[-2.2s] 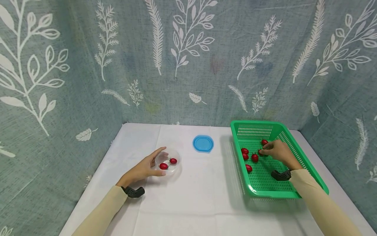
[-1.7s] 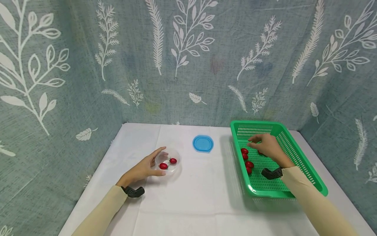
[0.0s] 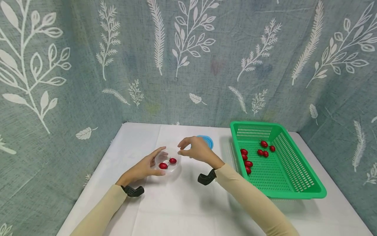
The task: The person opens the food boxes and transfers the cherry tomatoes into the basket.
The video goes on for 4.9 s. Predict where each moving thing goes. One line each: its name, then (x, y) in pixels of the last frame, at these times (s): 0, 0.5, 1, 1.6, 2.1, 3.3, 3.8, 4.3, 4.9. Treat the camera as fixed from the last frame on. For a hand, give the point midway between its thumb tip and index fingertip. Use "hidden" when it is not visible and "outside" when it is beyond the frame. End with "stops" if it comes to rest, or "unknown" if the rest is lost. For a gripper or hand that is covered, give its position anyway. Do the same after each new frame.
small red cherry tomato: (173, 161) (173, 161) (173, 161) hidden hidden (164, 168) (167, 166) (173, 158) (185, 146)
right hand: (172, 151) (165, 157) (163, 160) (162, 166) (160, 168) (159, 167) (160, 167) (164, 160) (176, 149)

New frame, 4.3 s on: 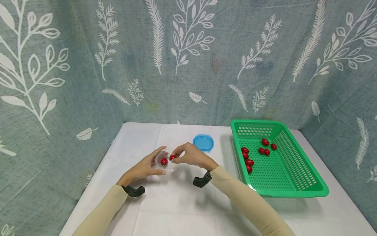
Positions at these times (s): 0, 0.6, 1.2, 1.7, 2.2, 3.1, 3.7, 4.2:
small red cherry tomato: (173, 157) (185, 146) (200, 141) (219, 139) (237, 140) (263, 151) (264, 162) (264, 162)
right hand: (164, 160) (176, 149) (191, 142) (209, 141) (227, 142) (254, 152) (259, 155) (244, 145)

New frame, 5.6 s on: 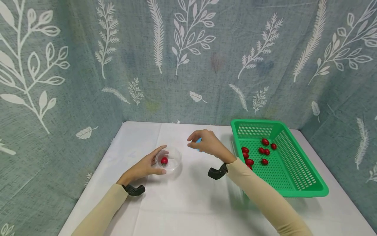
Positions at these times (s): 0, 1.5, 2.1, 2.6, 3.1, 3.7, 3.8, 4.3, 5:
large red cherry tomato: (164, 161) (164, 161) (164, 165) (165, 166) (165, 166) (166, 166) (164, 165) (166, 163) (173, 152)
right hand: (181, 144) (156, 164) (157, 167) (158, 163) (159, 167) (159, 167) (159, 167) (160, 165) (165, 154)

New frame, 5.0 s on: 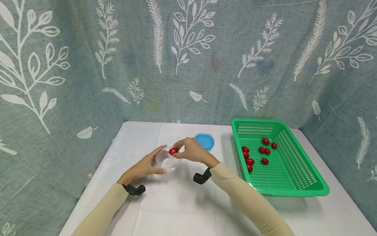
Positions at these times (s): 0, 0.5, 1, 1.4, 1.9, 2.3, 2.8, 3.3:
large red cherry tomato: (173, 151) (186, 142) (201, 139) (213, 137) (231, 136) (246, 140) (259, 149) (261, 152)
right hand: (165, 154) (178, 144) (193, 140) (204, 139) (222, 138) (238, 142) (250, 149) (253, 153)

